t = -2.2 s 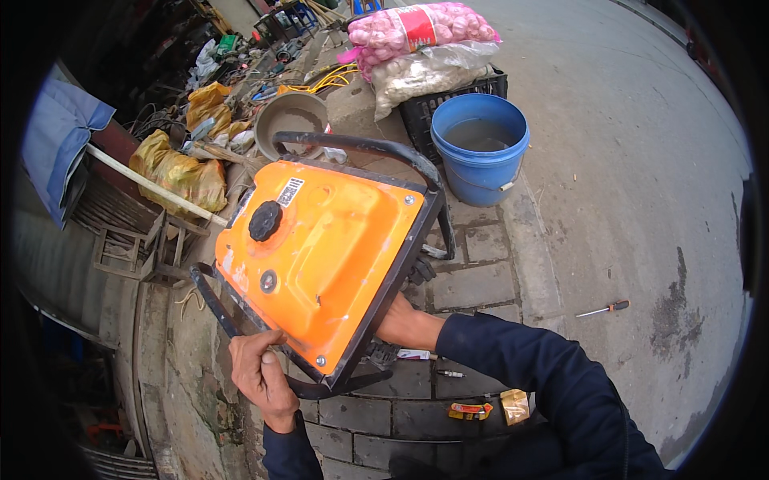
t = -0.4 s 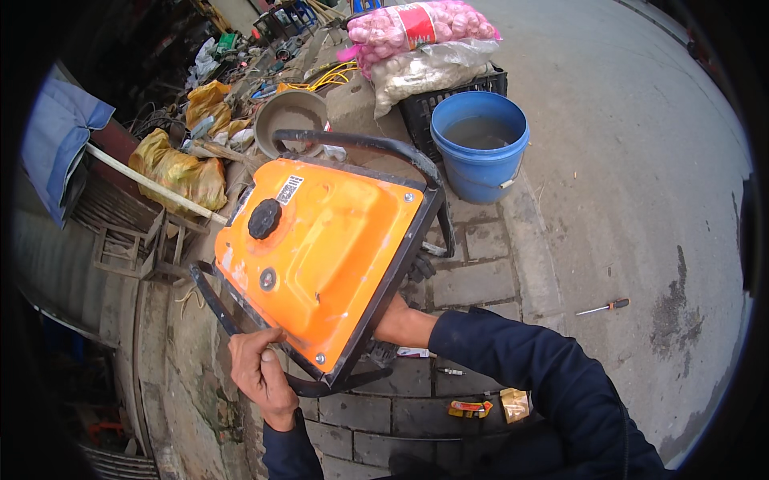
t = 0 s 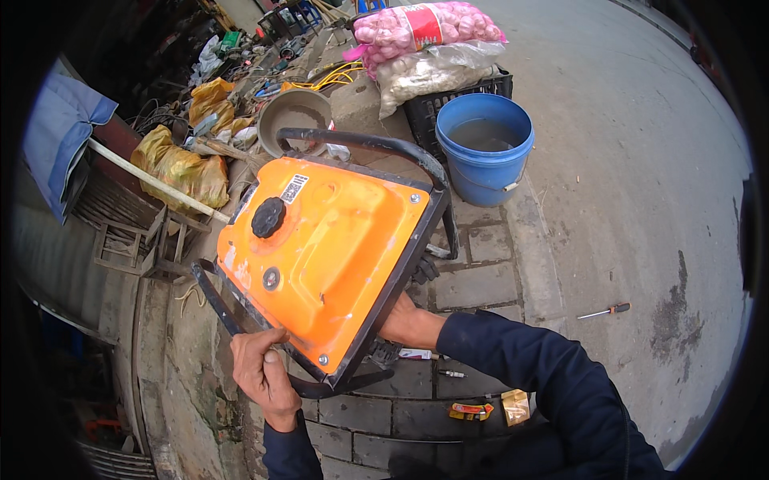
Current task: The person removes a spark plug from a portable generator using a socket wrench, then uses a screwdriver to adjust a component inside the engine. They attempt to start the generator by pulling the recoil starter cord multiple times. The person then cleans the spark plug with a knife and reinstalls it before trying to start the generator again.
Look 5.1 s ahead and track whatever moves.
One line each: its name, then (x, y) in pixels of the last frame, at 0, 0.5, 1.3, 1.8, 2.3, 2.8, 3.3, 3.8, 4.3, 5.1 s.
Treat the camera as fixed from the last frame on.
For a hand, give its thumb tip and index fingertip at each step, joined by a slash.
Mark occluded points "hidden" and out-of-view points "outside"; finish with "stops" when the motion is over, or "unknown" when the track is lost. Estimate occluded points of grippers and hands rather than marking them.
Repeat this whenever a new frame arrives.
left hand: (273, 351)/(279, 335) (273, 349)/(277, 333) (274, 349)/(277, 333) (274, 350)/(279, 335) (275, 349)/(278, 333) (274, 350)/(280, 335) (274, 350)/(279, 334) (274, 350)/(279, 336) (275, 349)/(278, 334) (256, 346)/(264, 322)

